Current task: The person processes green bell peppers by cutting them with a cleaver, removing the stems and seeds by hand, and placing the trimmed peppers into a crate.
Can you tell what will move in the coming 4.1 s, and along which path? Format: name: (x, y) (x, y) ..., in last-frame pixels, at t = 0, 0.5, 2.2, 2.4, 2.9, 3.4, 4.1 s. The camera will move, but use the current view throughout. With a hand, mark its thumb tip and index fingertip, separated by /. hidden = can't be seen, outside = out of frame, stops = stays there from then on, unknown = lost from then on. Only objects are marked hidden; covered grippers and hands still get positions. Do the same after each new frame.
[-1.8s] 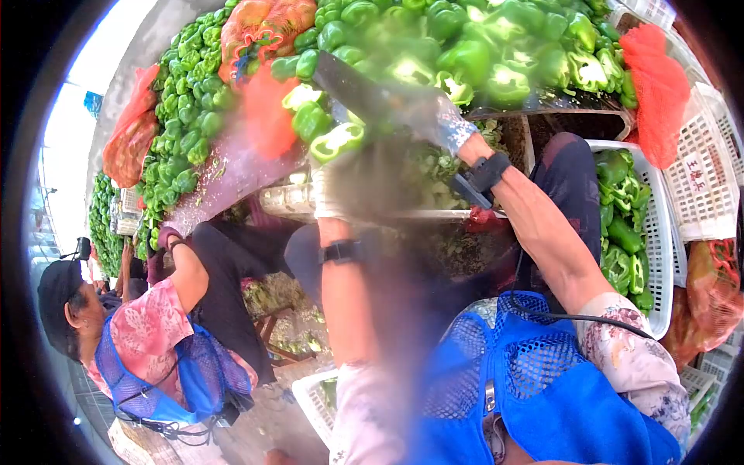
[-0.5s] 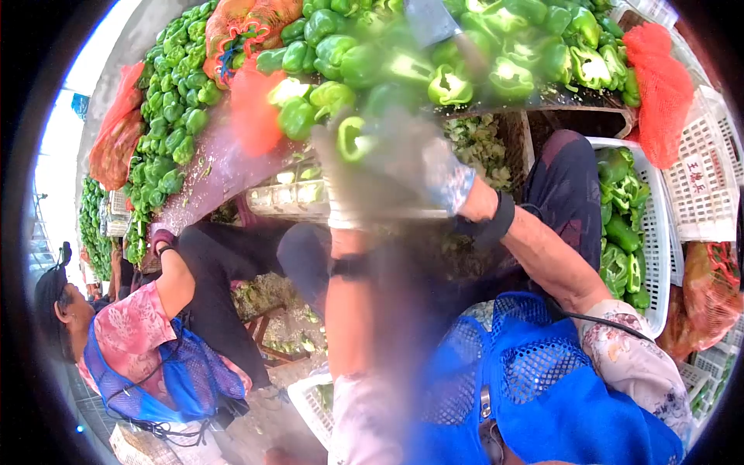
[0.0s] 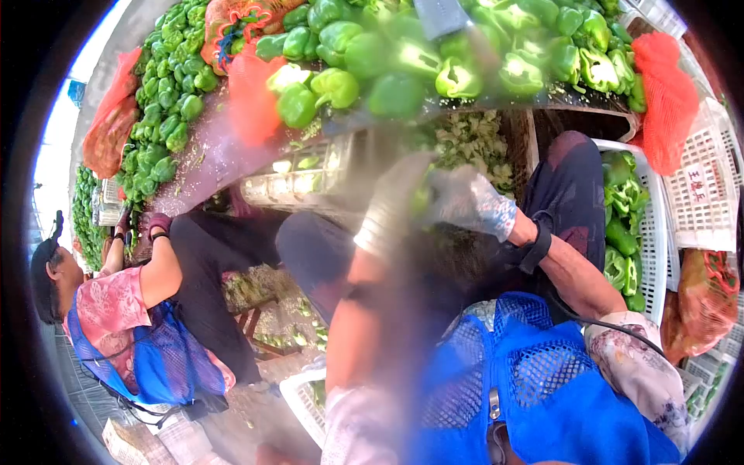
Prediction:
green bell pepper half: (421, 195) (417, 202) (416, 186) (420, 187) (415, 165) (409, 141) (357, 153)
left hand: (426, 166)/(429, 156) (429, 176)/(434, 176) (400, 148)/(426, 155) (405, 149)/(428, 153) (481, 118)/(469, 87) (396, 110)/(409, 107) (354, 195)/(384, 182)
right hand: (426, 201)/(427, 192) (421, 216)/(431, 219) (427, 192)/(423, 182) (432, 171)/(432, 167) (472, 128)/(472, 111) (449, 142)/(447, 115) (395, 210)/(388, 175)

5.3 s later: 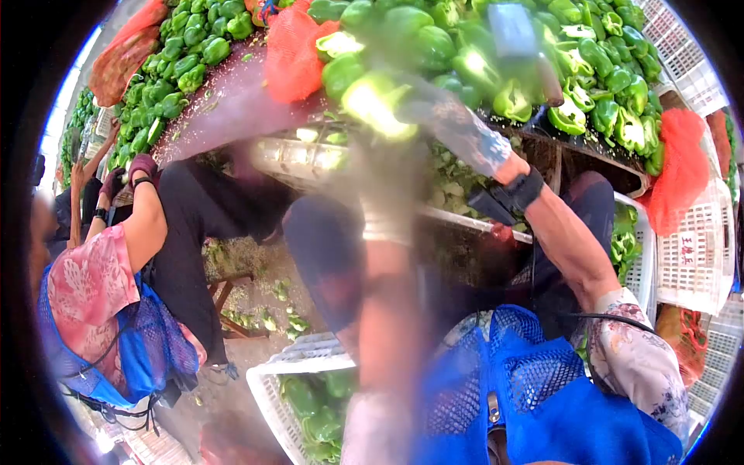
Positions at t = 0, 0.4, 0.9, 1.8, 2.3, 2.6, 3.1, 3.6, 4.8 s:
light green bell pepper half: (378, 105) (385, 153) (417, 175) (432, 179) (439, 173) (451, 183) (449, 193) (447, 175) (507, 79)
left hand: (373, 137)/(386, 120) (390, 147)/(399, 127) (423, 155)/(426, 138) (441, 161)/(442, 147) (432, 152)/(448, 158) (448, 158)/(468, 166) (451, 161)/(461, 170) (445, 152)/(450, 157) (562, 138)/(527, 122)
right hand: (402, 106)/(391, 86) (463, 135)/(429, 111) (452, 171)/(443, 144) (457, 191)/(447, 175) (454, 213)/(444, 180) (476, 210)/(459, 194) (465, 228)/(456, 211) (463, 194)/(455, 177) (521, 165)/(519, 148)

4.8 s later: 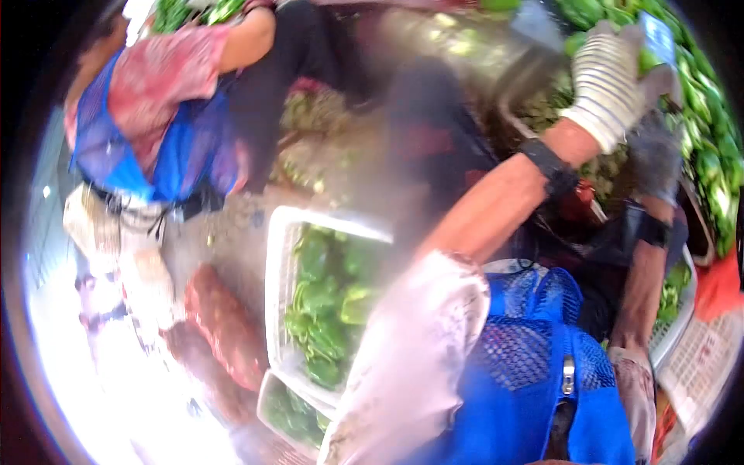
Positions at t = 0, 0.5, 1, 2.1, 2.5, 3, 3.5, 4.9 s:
cleaver with wooden handle: (657, 41) (657, 41) (657, 41) (657, 41) (657, 41) (660, 42) (623, 57) (601, 56)
light green bell pepper half: (642, 60) (276, 187) hidden hidden hidden hidden hidden hidden
dark green bell pepper: (591, 57) (591, 57) (587, 52) (558, 22) (559, 18) stops
lobed green bell pepper: hidden (593, 6) (593, 6) outside outside (601, 37) (588, 37) hidden
left hand: (674, 116)/(649, 93) (300, 183)/(288, 165) (452, 70)/(459, 55) (570, 35)/(559, 29) (575, 20)/(572, 20) (608, 37)/(596, 27) (581, 24)/(569, 19) (615, 40)/(608, 50)
right hand: (629, 137)/(632, 123) (634, 112)/(617, 103) (603, 65)/(603, 46) (572, 9)/outside (580, 11)/outside (667, 58)/(677, 64) (655, 131)/(661, 101) (620, 106)/(620, 89)

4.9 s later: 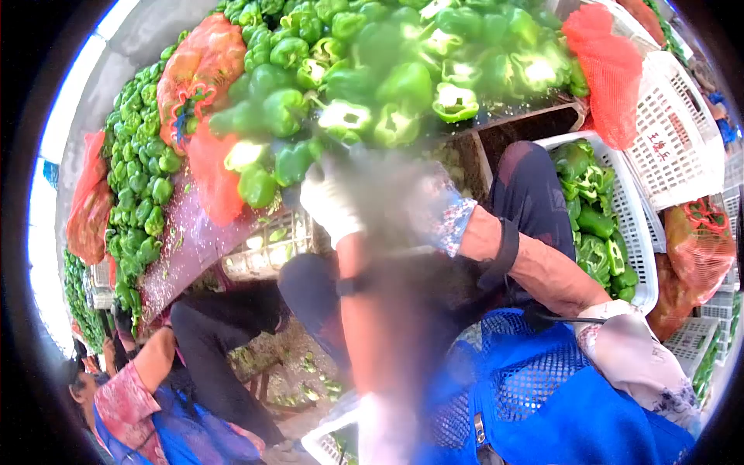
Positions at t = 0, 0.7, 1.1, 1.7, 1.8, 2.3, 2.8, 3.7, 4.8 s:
cleaver with wooden handle: (343, 157) (331, 148) (344, 169) (385, 111) (382, 109) (390, 64) (422, 65) (341, 88) (313, 69)
dark green bell pepper: (296, 160) (296, 160) (296, 160) (296, 160) (296, 160) (296, 160) (296, 160) (296, 160) (316, 140)
green bell pepper: hidden hidden hidden hidden hidden (353, 75) (351, 79) (221, 122) (267, 157)
left hand: (328, 148)/(338, 154) (324, 152)/(330, 154) (323, 150)/(309, 149) (402, 83)/(367, 78) (403, 88)/(368, 76) (344, 86)/(339, 83) (334, 92)/(338, 65) (213, 102)/(222, 100) (301, 160)/(309, 168)
right hand: (385, 187)/(374, 171) (351, 165)/(352, 162) (371, 165)/(357, 148) (436, 135)/(417, 102) (433, 139)/(422, 105) (448, 123)/(441, 84) (462, 117)/(462, 85) (422, 153)/(410, 110) (375, 159)/(369, 142)

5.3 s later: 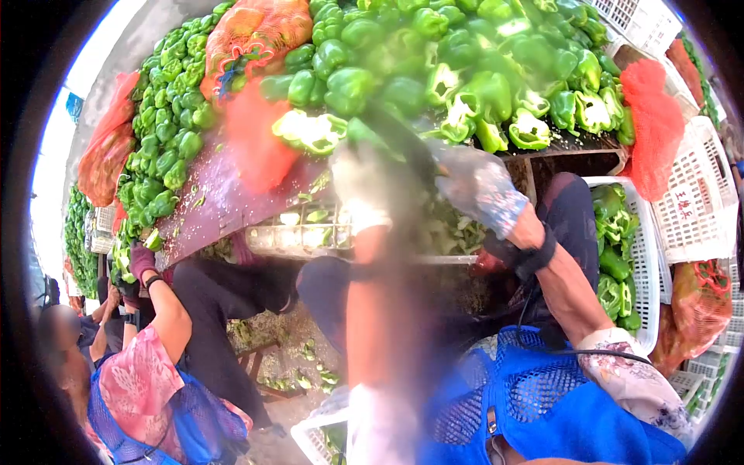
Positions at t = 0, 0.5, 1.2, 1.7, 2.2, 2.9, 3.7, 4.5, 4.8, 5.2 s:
cleaver with wooden handle: (395, 137) (353, 76) (342, 58) (357, 115) (400, 63) (339, 54) (335, 30) (392, 4) (341, 88) (330, 76)
round green bell pepper: (350, 90) (350, 90) (354, 92) (351, 138) hidden hidden hidden hidden hidden hidden
green bell pepper: hidden hidden hidden (333, 61) (333, 61) (321, 66) (302, 32) outside (346, 137) (344, 147)
left hand: (369, 137)/(354, 141) (377, 145)/(341, 128) (367, 150)/(337, 134) (369, 152)/(338, 134) (418, 152)/(370, 124) (390, 141)/(351, 121) (383, 144)/(353, 124) (337, 81)/(333, 72) (321, 137)/(311, 135) (333, 150)/(318, 146)
right hand: (438, 180)/(436, 149) (387, 91)/(365, 73) (391, 81)/(369, 62) (408, 130)/(391, 117) (454, 108)/(436, 69) (358, 67)/(350, 51) (370, 54)/(365, 41) (423, 47)/(419, 20) (377, 109)/(373, 106) (384, 105)/(367, 87)

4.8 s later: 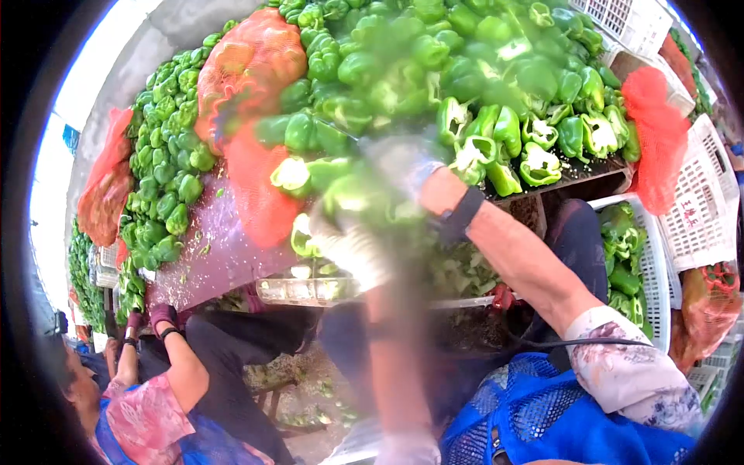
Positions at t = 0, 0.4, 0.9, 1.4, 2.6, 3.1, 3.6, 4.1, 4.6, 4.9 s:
cleaver with wooden handle: (343, 134) (332, 126) (363, 87) (393, 83) (344, 173) (359, 160) (289, 161) (301, 138) (364, 192) (373, 187)
dark green bell pepper: hidden hidden (302, 134) (302, 134) (226, 200) (319, 208) (349, 194) (353, 182) (355, 181) (357, 173)
left hand: (328, 199)/(317, 194) (341, 206)/(324, 200) (346, 205)/(335, 199) (303, 191)/(296, 185) (233, 196)/(210, 195) (312, 206)/(292, 200) (327, 194)/(332, 188) (319, 191)/(320, 189) (340, 184)/(341, 183) (339, 186)/(339, 185)
right hand: (383, 155)/(378, 151) (392, 156)/(372, 136) (406, 126)/(385, 89) (450, 148)/(446, 111) (423, 204)/(392, 178) (416, 179)/(394, 158) (411, 214)/(376, 177) (408, 206)/(390, 181) (403, 218)/(387, 191) (411, 211)/(387, 177)

